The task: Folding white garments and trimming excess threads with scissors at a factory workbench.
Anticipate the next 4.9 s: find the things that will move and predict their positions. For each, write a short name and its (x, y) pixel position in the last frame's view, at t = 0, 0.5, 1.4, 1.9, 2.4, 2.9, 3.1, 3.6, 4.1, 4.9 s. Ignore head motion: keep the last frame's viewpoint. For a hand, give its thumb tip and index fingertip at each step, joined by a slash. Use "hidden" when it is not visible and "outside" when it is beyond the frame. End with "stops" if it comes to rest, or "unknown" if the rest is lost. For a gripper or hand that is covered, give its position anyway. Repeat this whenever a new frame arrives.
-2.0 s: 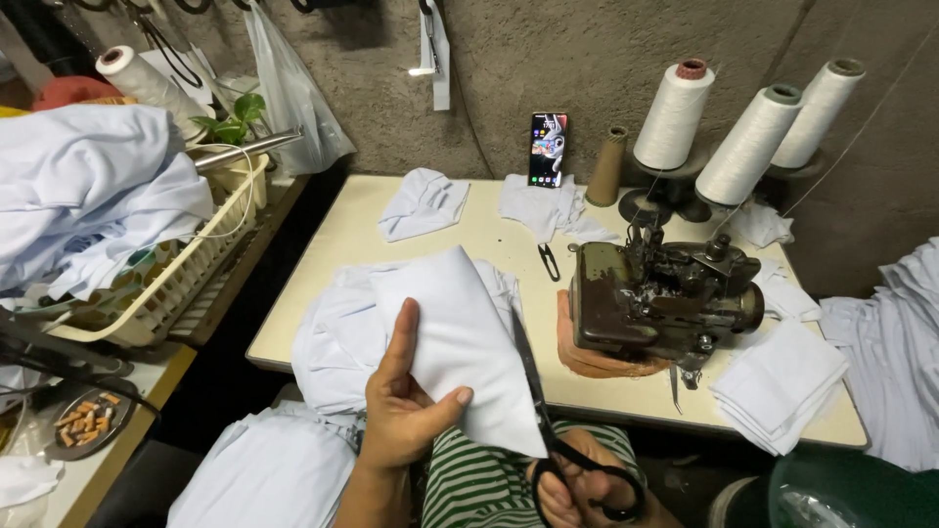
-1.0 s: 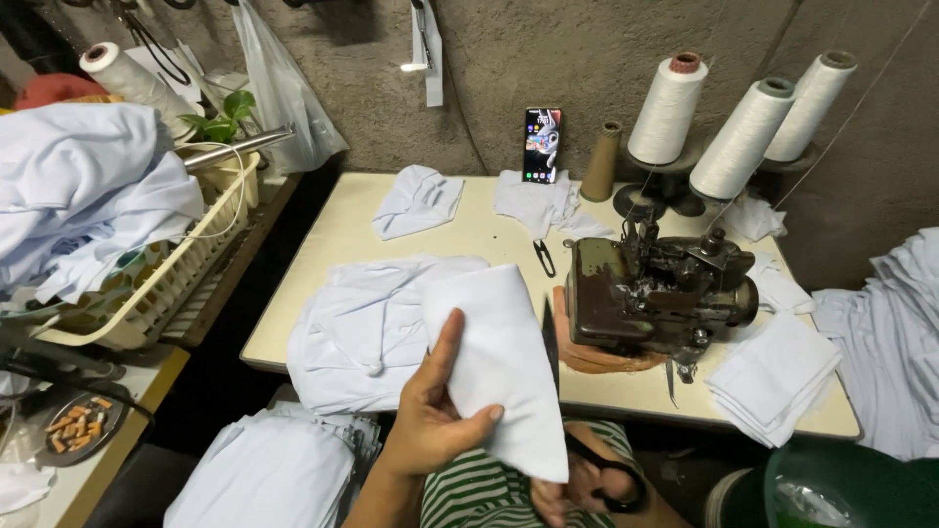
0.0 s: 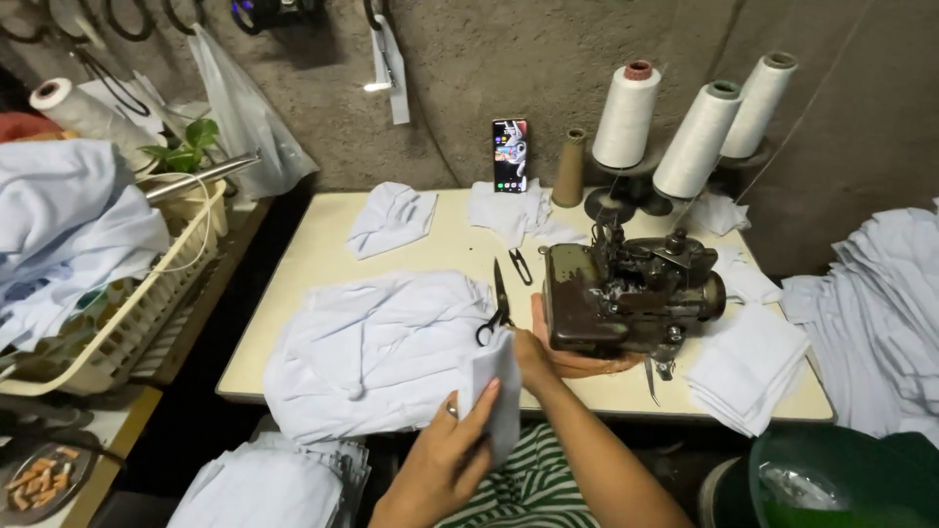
small bundle of white fabric pieces: (491, 396) (622, 484) (761, 364) stops
white garment: (379, 352) (379, 352) (379, 352) (384, 357) (377, 355) (381, 352) (381, 353) (382, 354) (376, 358) (425, 356)
left hand: (489, 442)/(497, 385) (595, 480)/(582, 414) (489, 403)/(472, 360) (453, 327)/(445, 318) (404, 291)/(401, 290) (469, 383)/(475, 366) (482, 386)/(482, 375) (471, 364)/(474, 364) (418, 341)/(422, 340) (570, 275)/(566, 269)
right hand: (504, 337)/(502, 353) (628, 478)/(625, 444) (737, 375)/(786, 359) (476, 359)/(487, 337) (454, 387)/(465, 361) (480, 383)/(478, 380) (487, 378)/(491, 381) (494, 376)/(496, 384) (451, 380)/(447, 336) (616, 406)/(567, 363)

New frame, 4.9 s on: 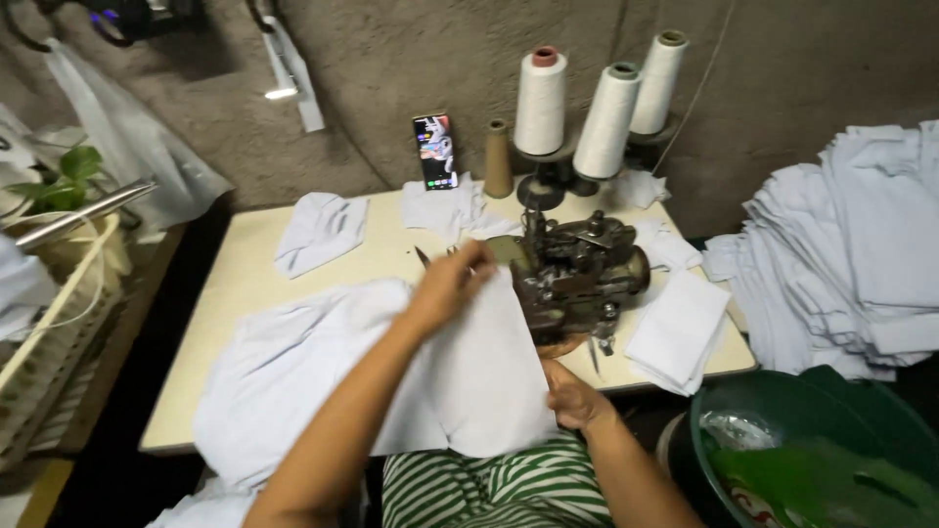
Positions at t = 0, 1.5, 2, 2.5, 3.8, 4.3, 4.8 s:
white fabric cuff strip: hidden (678, 322) (683, 317) (690, 317) (503, 388) (536, 415) (532, 408)
left hand: (492, 271)/(488, 265) (620, 362)/(624, 347) (648, 350)/(635, 339) (635, 360)/(649, 357) (464, 331)/(460, 341) (501, 338)/(500, 352) (516, 336)/(490, 348)
right hand: (547, 396)/(501, 359) (655, 355)/(659, 353) (671, 355)/(672, 354) (741, 314)/(740, 308) (545, 426)/(534, 414) (575, 469)/(553, 454) (565, 472)/(524, 442)

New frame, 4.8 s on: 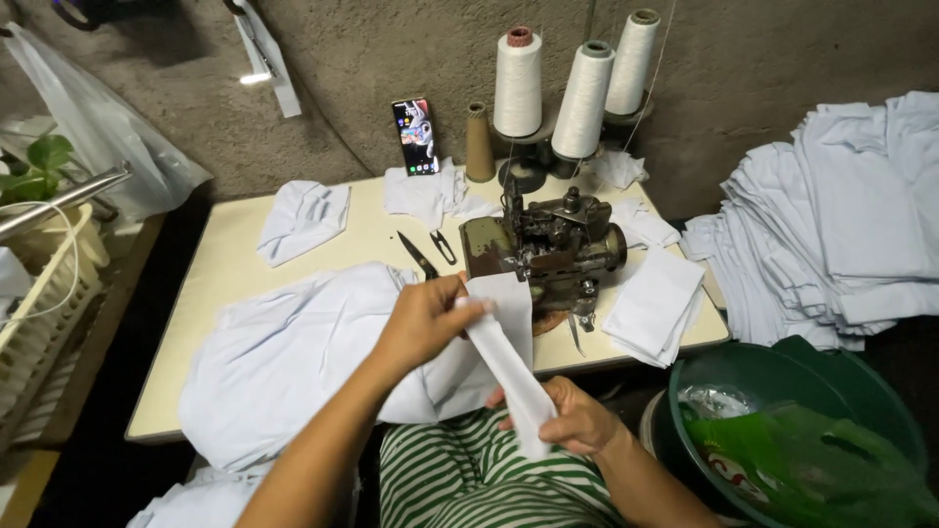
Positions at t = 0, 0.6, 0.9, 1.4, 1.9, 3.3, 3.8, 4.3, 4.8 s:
white garment: (320, 359) (320, 359) (320, 359) (320, 359) (320, 359) (351, 356) stops
white fabric cuff strip: (508, 374) (506, 357) (510, 357) (524, 355) (523, 361) (520, 354) stops
left hand: (492, 307)/(467, 320) (474, 298)/(470, 293) (482, 290)/(482, 289) (504, 286)/(502, 276) (501, 289)/(498, 280) (515, 347)/(491, 325) (517, 371)/(512, 390) (529, 401)/(541, 406) (524, 382)/(524, 397)
right hand: (539, 431)/(502, 407) (533, 420)/(551, 426) (547, 418)/(542, 428) (545, 417)/(542, 423) (545, 428)/(558, 440) (532, 415)/(535, 405) (544, 401)/(544, 387) (526, 385)/(529, 383) (547, 386)/(536, 370)

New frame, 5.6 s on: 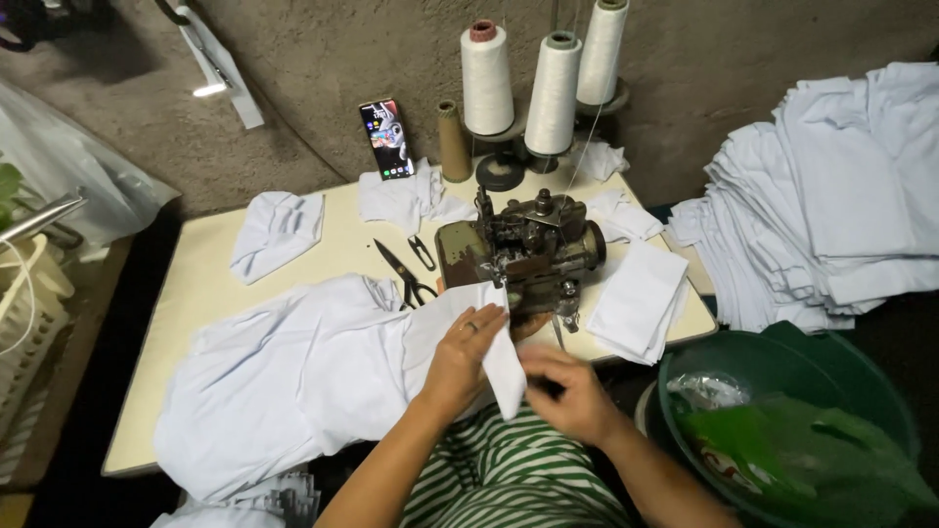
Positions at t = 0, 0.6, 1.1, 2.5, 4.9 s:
white garment: (323, 374) (326, 369) (324, 365) (303, 369) (310, 373)
white fabric cuff strip: (500, 356) (505, 340) (505, 322) (459, 250) (484, 369)
left hand: (508, 353)/(507, 314) (501, 333)/(509, 313) (508, 338)/(510, 315) (497, 306)/(496, 301) unknown
right hand: (522, 386)/(514, 369) (524, 315)/(507, 308) (525, 313)/(507, 308) (523, 342)/(521, 303) (462, 379)/(465, 372)

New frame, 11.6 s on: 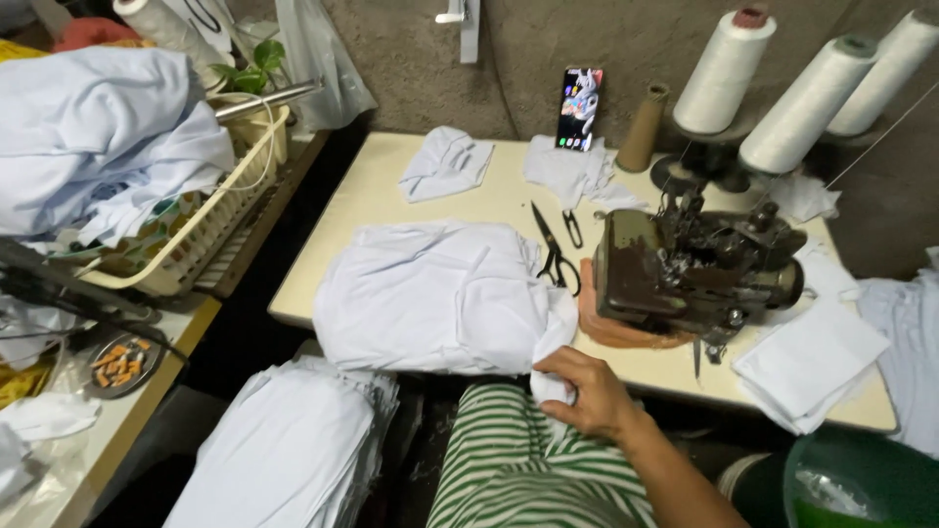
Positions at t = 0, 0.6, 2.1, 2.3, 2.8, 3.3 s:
white garment: (443, 301) (431, 302) (454, 313) (444, 309) (470, 303) (464, 300)
right hand: (537, 404)/(537, 368) (477, 250)/(471, 248) (616, 373)/(607, 365) (617, 381)/(613, 379) (675, 379)/(674, 374) (760, 365)/(763, 362)

